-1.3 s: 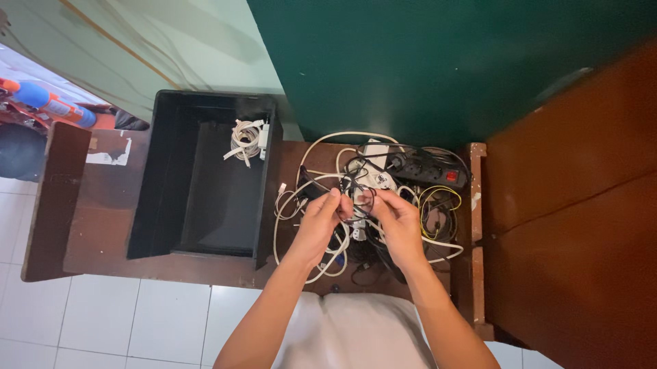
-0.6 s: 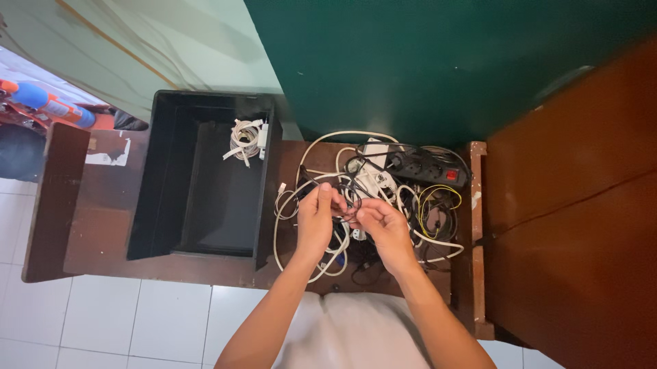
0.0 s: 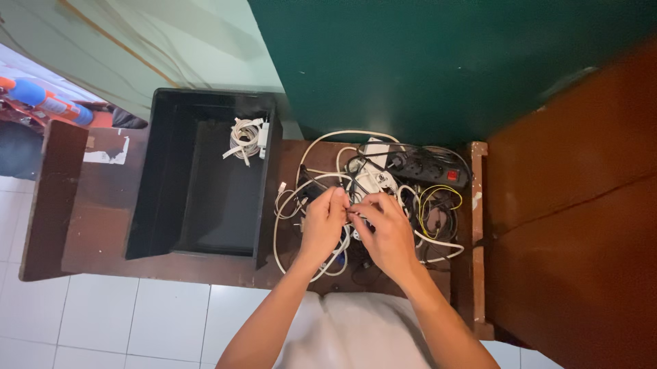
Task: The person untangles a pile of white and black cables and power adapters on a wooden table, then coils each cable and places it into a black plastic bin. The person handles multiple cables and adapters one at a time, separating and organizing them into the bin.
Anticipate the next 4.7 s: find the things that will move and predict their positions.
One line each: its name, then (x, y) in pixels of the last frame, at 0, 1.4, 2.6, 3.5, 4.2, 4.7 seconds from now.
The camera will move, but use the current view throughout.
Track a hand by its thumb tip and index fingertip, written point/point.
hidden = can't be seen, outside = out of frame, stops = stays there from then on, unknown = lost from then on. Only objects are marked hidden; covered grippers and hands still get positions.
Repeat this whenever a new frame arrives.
thin black earphone cable: (349, 207) (357, 195) (354, 205) (353, 205) (355, 203) (349, 202)
left hand: (340, 190)/(346, 208) (306, 181)/(301, 199) (332, 189)/(330, 212) (343, 194)/(345, 214) (341, 194)/(346, 208) (336, 192)/(342, 207)
right hand: (354, 218)/(355, 207) (515, 173)/(521, 181) (378, 201)/(371, 202) (362, 214)/(352, 205) (370, 200)/(358, 199) (366, 209)/(357, 205)

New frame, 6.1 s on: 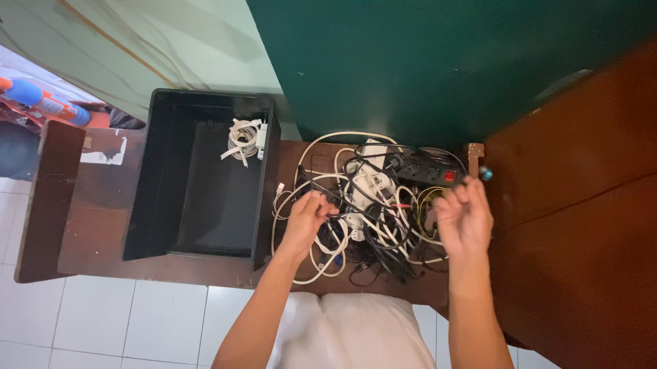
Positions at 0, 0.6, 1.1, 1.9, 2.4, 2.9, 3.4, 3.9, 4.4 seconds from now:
thin black earphone cable: (364, 205) (356, 206) (341, 199) (350, 191) (340, 199) (346, 198) (355, 199) stops
left hand: (316, 192)/(323, 205) (305, 185)/(314, 198) (320, 192)/(331, 206) (282, 180)/(290, 194) (297, 184)/(304, 197) (335, 197)/(341, 211) (327, 194)/(333, 208) (328, 188)/(340, 200) (333, 194)/(343, 202)
right hand: (477, 179)/(471, 179) (421, 198)/(425, 189) (348, 216)/(347, 215) (473, 190)/(470, 194) (460, 198)/(468, 187) (346, 221)/(356, 198) (387, 195)/(376, 200) (371, 202)/(364, 198) (371, 198)/(365, 195)

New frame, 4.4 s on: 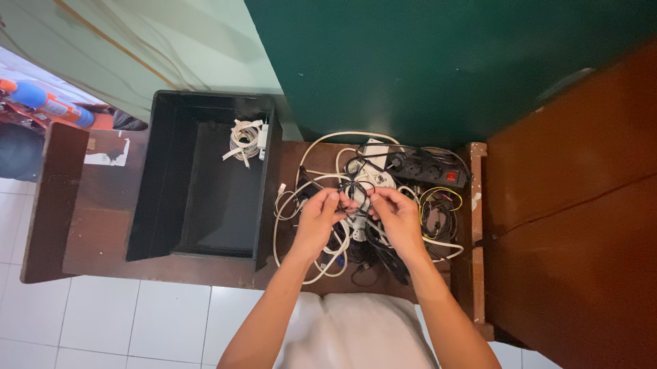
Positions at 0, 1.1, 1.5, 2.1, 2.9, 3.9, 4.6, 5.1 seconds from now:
left hand: (335, 193)/(346, 202) (339, 196)/(344, 202) (337, 196)/(342, 201) (308, 184)/(315, 189) (313, 184)/(322, 190) (322, 179)/(333, 188) (343, 201)/(343, 195) (288, 196)/(300, 214)
right hand: (374, 198)/(368, 195) (372, 202)/(362, 196) (365, 206)/(361, 187) (421, 201)/(412, 191) (406, 206)/(396, 203) (381, 243)/(373, 215) (382, 195)/(380, 185) (393, 195)/(390, 190)

